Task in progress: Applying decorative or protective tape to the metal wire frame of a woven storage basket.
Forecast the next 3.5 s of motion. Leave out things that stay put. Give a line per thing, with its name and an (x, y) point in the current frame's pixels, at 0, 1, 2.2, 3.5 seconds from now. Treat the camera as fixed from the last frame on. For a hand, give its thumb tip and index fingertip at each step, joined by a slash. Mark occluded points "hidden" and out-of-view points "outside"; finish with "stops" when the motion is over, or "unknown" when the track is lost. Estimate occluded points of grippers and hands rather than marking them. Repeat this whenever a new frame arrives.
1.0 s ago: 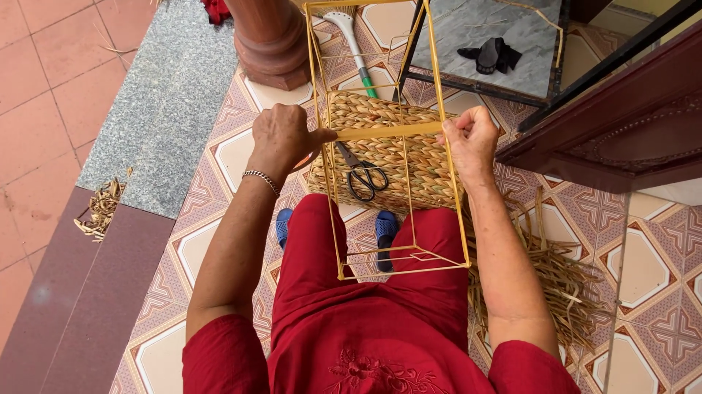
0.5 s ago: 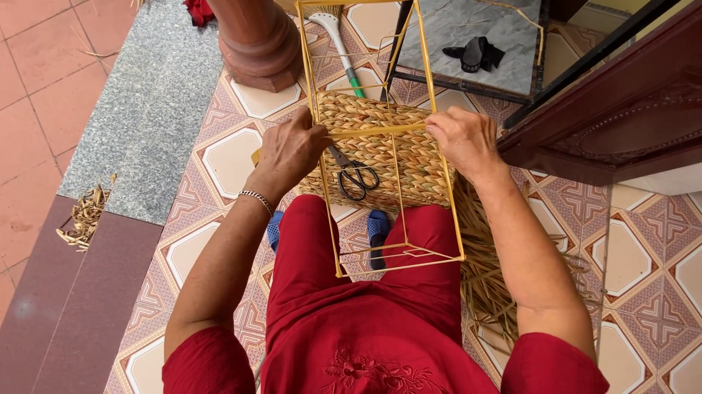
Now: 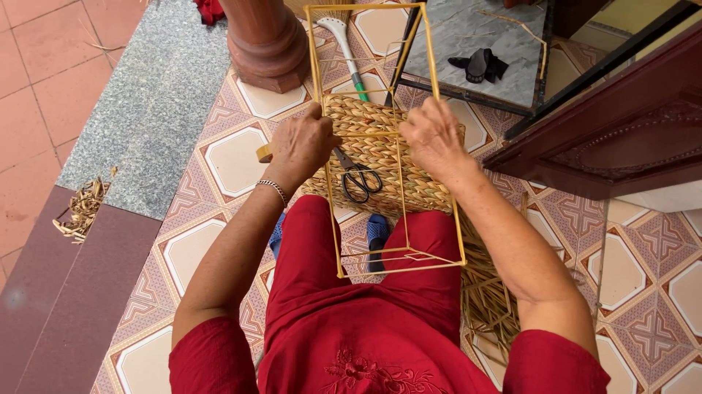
yellow metal wire basket frame: (384, 137) (399, 123) (387, 137) (385, 142)
roll of yellow tape: (273, 152) (351, 108) (315, 112) (272, 127)
left hand: (340, 141)/(326, 136) (332, 129)/(344, 119) (331, 102)/(324, 103) (326, 126)/(315, 126)
right hand: (412, 127)/(410, 134) (398, 96)/(401, 93) (459, 129)/(469, 124) (453, 136)/(465, 139)

